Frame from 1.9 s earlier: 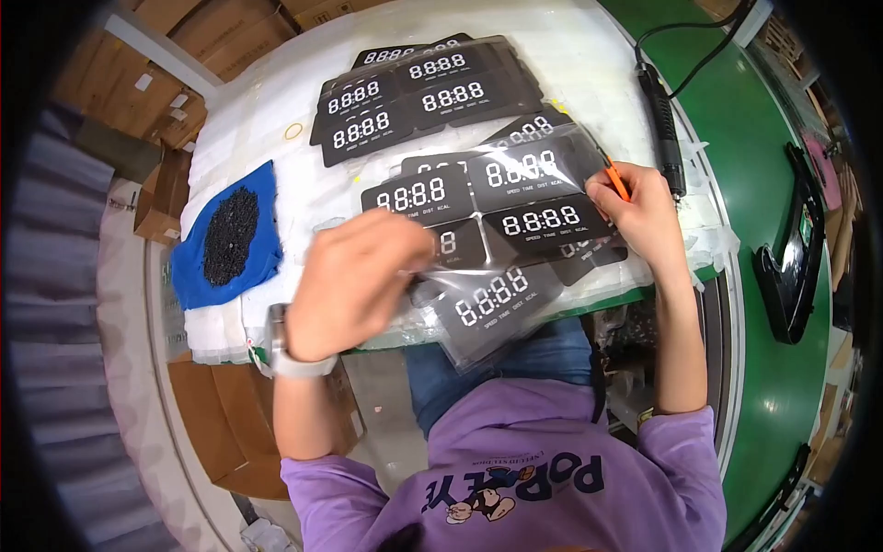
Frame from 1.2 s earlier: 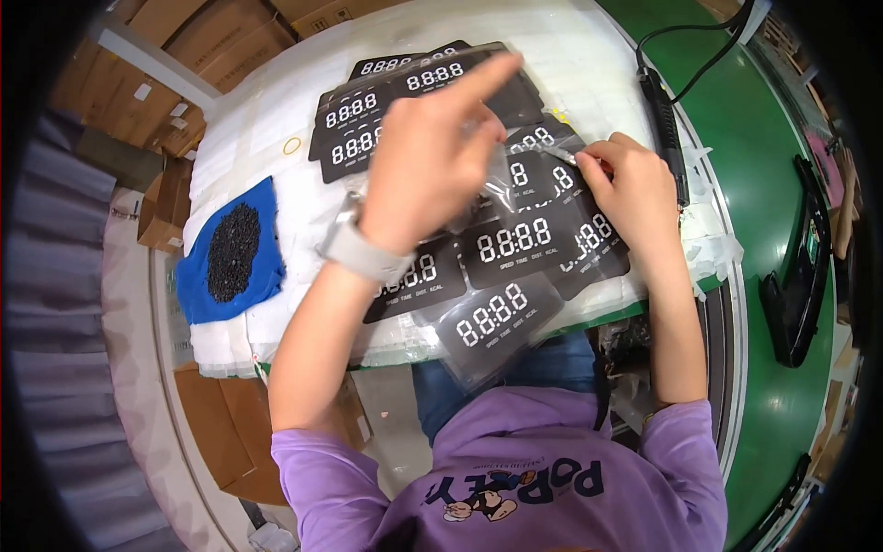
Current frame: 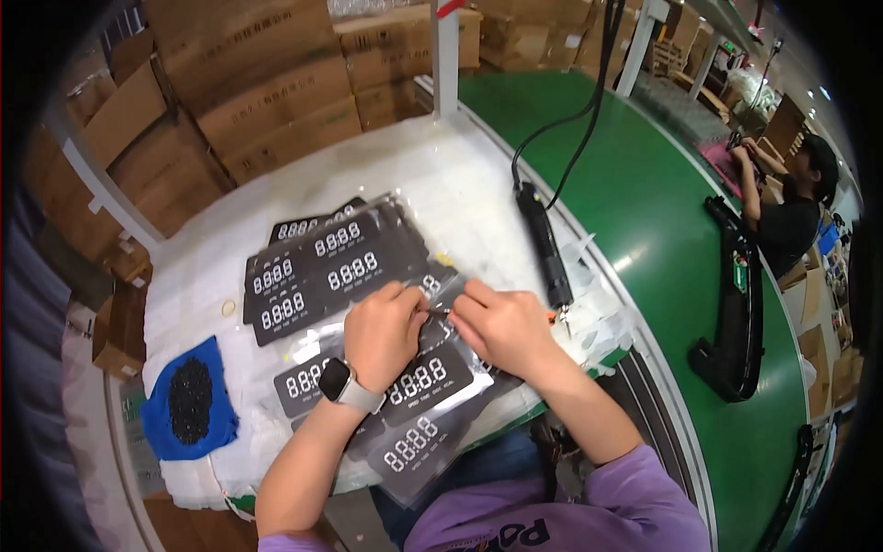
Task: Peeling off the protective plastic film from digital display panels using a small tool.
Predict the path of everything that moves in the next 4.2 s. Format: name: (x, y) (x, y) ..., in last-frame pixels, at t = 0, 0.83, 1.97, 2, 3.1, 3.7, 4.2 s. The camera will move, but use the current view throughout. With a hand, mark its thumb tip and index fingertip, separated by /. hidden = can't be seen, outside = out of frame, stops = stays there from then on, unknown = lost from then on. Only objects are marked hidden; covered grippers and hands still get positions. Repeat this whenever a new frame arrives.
orange-handled craft knife: (490, 315) (538, 207) (457, 333) (455, 333) (456, 350) (449, 325) (483, 364)
sheet of four black display panels: (379, 359) (428, 295) (313, 253) stops
sheet of four black display panels: (439, 414) (439, 414) (410, 379) (414, 376) (422, 375) (423, 369) (424, 366)
crumpled clear plastic film: hidden (353, 320) hidden hidden hidden (226, 429) (376, 399)
left hand: (420, 316)/(420, 308) (349, 304)/(342, 297) (389, 364)/(377, 357) (392, 370)/(379, 363) (396, 362)/(397, 353) (232, 409)/(221, 414) (382, 396)/(386, 376)
right hand: (454, 317)/(466, 316) (499, 214)/(504, 218) (448, 330)/(459, 321) (446, 334)/(459, 326) (446, 348)/(458, 344) (439, 320)/(456, 317) (478, 366)/(490, 363)

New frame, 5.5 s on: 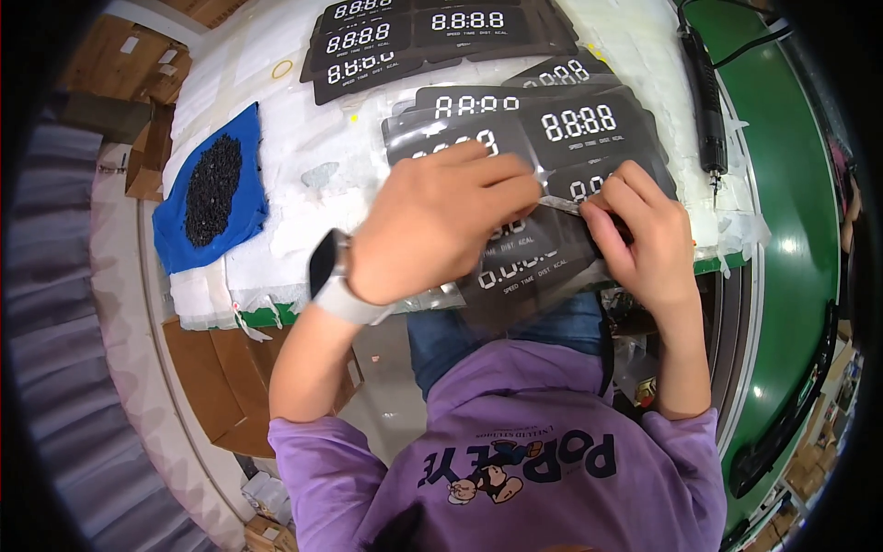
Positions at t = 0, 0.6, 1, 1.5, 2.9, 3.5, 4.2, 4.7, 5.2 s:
orange-handled craft knife: (593, 213) (541, 196) (632, 150) (633, 164) (648, 122) (639, 145) (618, 119) (620, 126) (636, 135)
sheet of four black display panels: (538, 172) (466, 166) (457, 168) (441, 174) (499, 169) (482, 172) (473, 178) stops
crumpled clear plastic film: hidden (207, 243) (520, 141) hidden (439, 164) (234, 199) hidden hidden hidden
left hand: (501, 210)/(518, 202) (225, 220)/(201, 237) (513, 138)/(546, 109) (564, 166)/(563, 142) (490, 178)/(461, 149) (244, 143)/(228, 192) (533, 111)/(539, 104) (553, 114)/(562, 98) (558, 109)/(568, 104)
right hand: (588, 208)/(604, 208) (544, 184)/(555, 181) (630, 142)/(643, 148) (626, 154)/(640, 159) (607, 125)/(578, 138) (611, 157)/(618, 161) (614, 110)/(633, 121) (611, 117)/(629, 126) (606, 122)/(629, 128)

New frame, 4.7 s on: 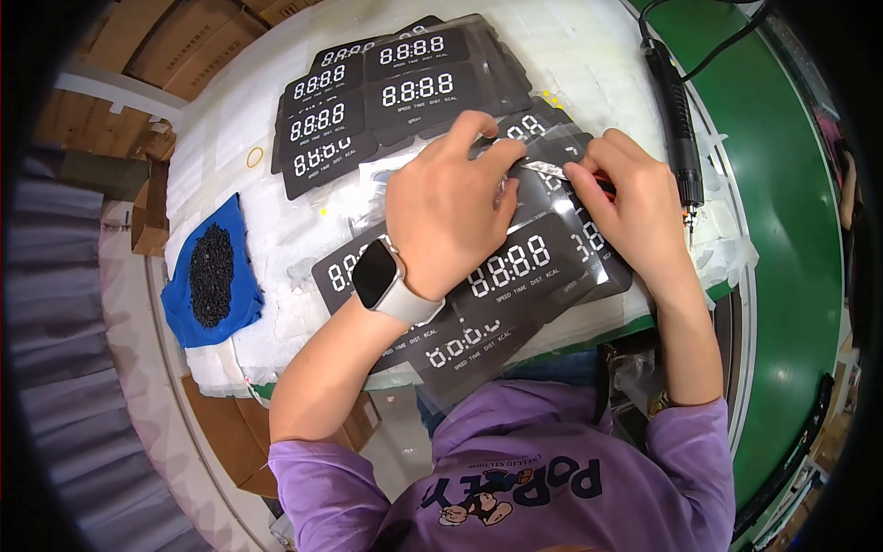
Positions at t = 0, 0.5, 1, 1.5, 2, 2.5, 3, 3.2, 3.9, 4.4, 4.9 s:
orange-handled craft knife: (582, 177) (597, 188) (608, 170) (698, 72) (549, 25) (540, 208) (544, 212) (543, 219) (533, 226) (530, 194) (572, 261)
sheet of four black display panels: (441, 255) (436, 253) (442, 258) (505, 105) (397, 87) stops
sheet of four black display panels: (490, 324) (490, 324) (490, 324) (490, 324) (490, 324) (490, 260) (493, 260) (496, 260) (493, 271) (493, 251) (489, 257)
crumpled clear plastic film: hidden hidden hidden (237, 174) (264, 144) hidden hidden hidden hidden (207, 276) hidden
left hand: (510, 180)/(517, 162) (515, 172)/(525, 166) (511, 172)/(508, 170) (228, 130)/(239, 125) (259, 131)/(238, 138) (463, 240)/(443, 235) (463, 238)/(447, 235) (458, 238)/(442, 235) (450, 246)/(447, 239) (241, 252)/(211, 268) (444, 279)/(460, 269)
right hand: (572, 169)/(592, 174) (565, 179)/(589, 182) (563, 161)/(578, 163) (648, 57)/(643, 67) (524, 24)/(566, 31) (531, 204)/(550, 208) (536, 203)/(553, 205) (531, 210)/(544, 209) (522, 217)/(535, 213) (520, 187)/(534, 184) (561, 256)/(580, 257)

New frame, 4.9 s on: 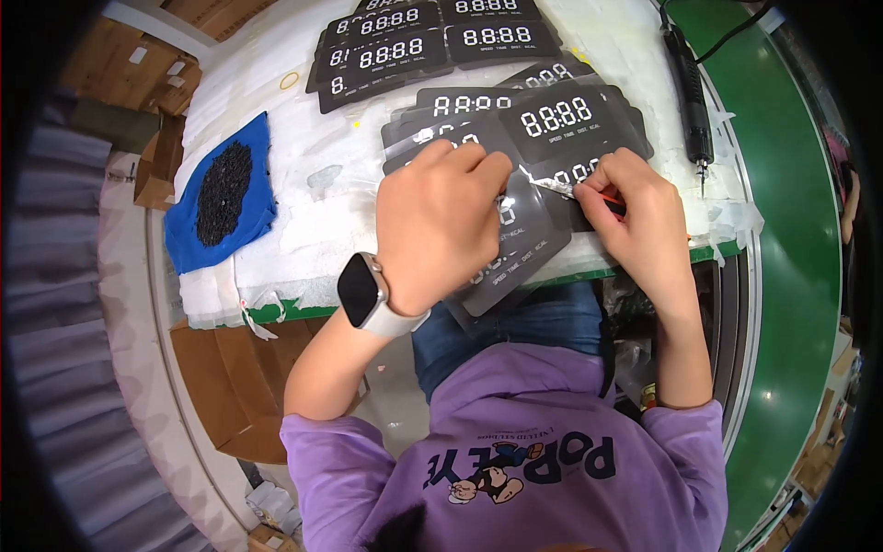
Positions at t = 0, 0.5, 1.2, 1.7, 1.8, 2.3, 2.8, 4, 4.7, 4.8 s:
orange-handled craft knife: (593, 196) (588, 209) (590, 188) (584, 200) (583, 200) (591, 167) (561, 172) (583, 111) (591, 115) (594, 115)
sheet of four black display panels: (521, 168) (526, 167) (529, 159) (513, 169) (516, 169) (505, 173) (486, 180) (450, 189) stops
crumpled clear plastic film: hidden hidden (407, 234) (399, 143) (404, 138) (402, 141) (216, 261) hidden hidden hidden
left hand: (471, 195)/(489, 185) (506, 202)/(521, 186) (397, 218)/(399, 212) (518, 210)/(541, 172) (517, 214)/(522, 182) (511, 211)/(508, 198) (217, 214)/(202, 241) (520, 108)/(527, 93) stops
right hand: (584, 190)/(601, 192) (570, 204)/(586, 203) (583, 178)/(597, 180) (574, 190)/(588, 192) (573, 190)/(590, 191) (596, 162)/(583, 151) (567, 159)/(555, 149) (574, 106)/(587, 106) (571, 110)/(583, 105) (570, 112)/(583, 106)

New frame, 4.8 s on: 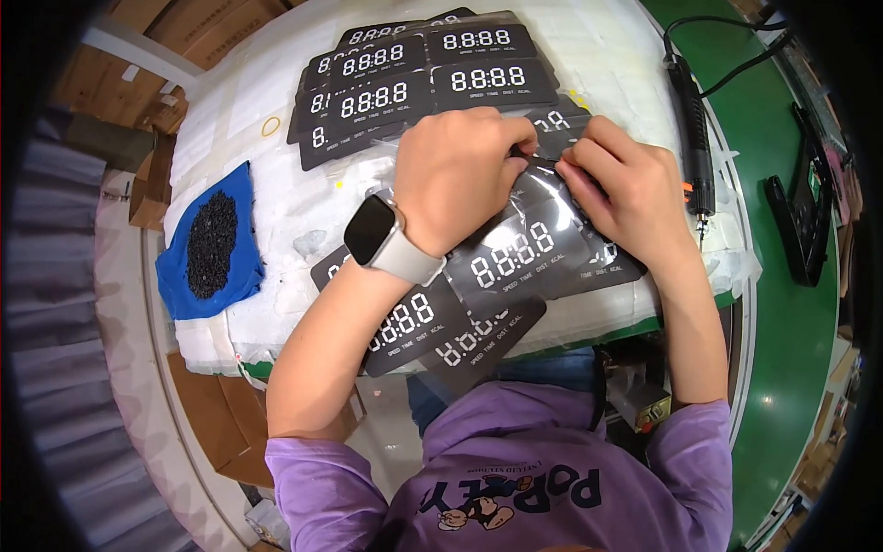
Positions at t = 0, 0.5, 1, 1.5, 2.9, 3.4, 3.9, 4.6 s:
orange-handled craft knife: (590, 171) (587, 172) (581, 172) (605, 144) (635, 198) (630, 205) (632, 219) (559, 127)
sheet of four black display panels: (436, 259) (433, 260) (432, 259) (432, 256) (431, 66) stops
sheet of four black display panels: hidden hidden hidden hidden (477, 237) (450, 222) (476, 209) (488, 192)
crumpled clear plastic film: hidden hidden hidden (388, 145) (535, 188) hidden hidden hidden
left hand: (514, 160)/(520, 146) (513, 163)/(516, 154) (504, 157)/(504, 150) (496, 158)/(496, 158) (515, 182)/(525, 158) (564, 198)/(541, 187) (561, 201)/(567, 185) (547, 182)/(550, 174)
right hand: (565, 167)/(580, 161) (562, 169)/(581, 168) (559, 169)/(573, 164) (556, 144)/(564, 146) (636, 193)/(645, 198) (628, 197)/(640, 203) (609, 211)/(629, 215) (547, 147)/(547, 157)

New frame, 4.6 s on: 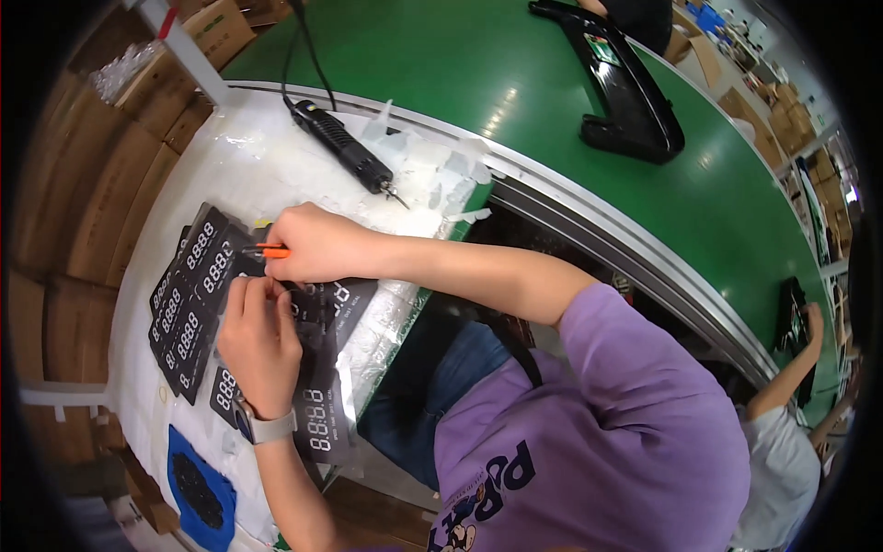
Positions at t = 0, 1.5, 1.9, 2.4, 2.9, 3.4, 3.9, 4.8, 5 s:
orange-handled craft knife: (269, 251) (275, 191) (271, 192) (271, 194) (281, 194) (326, 163) (294, 223) (289, 316) (291, 321)
sheet of four black display panels: (255, 338) (197, 272) (196, 268) (197, 266) (204, 267) (202, 282) stops
sheet of four black display panels: (315, 366) (315, 366) (315, 366) (315, 366) (315, 366) (315, 366) (315, 366) (294, 366) (294, 364)
crumpled clear plastic film: hidden (155, 369) (161, 364) (171, 356) (164, 375) (157, 394) (149, 387) (234, 447) (232, 444)
left hand: (283, 295)/(276, 291) (129, 351)/(132, 364) (135, 350)/(138, 355) (146, 342)/(149, 348) (146, 338)/(146, 347) (142, 371)/(139, 382) (137, 368)/(132, 375) (275, 381)/(263, 377) (277, 380)/(264, 371)
right hand: (272, 271)/(285, 272) (232, 209)/(232, 200) (229, 208)/(230, 202) (226, 214)/(227, 204) (234, 214)/(237, 207) (240, 182)/(263, 178) (277, 256)/(277, 223) (279, 321)/(287, 307) (283, 325)/(288, 312)

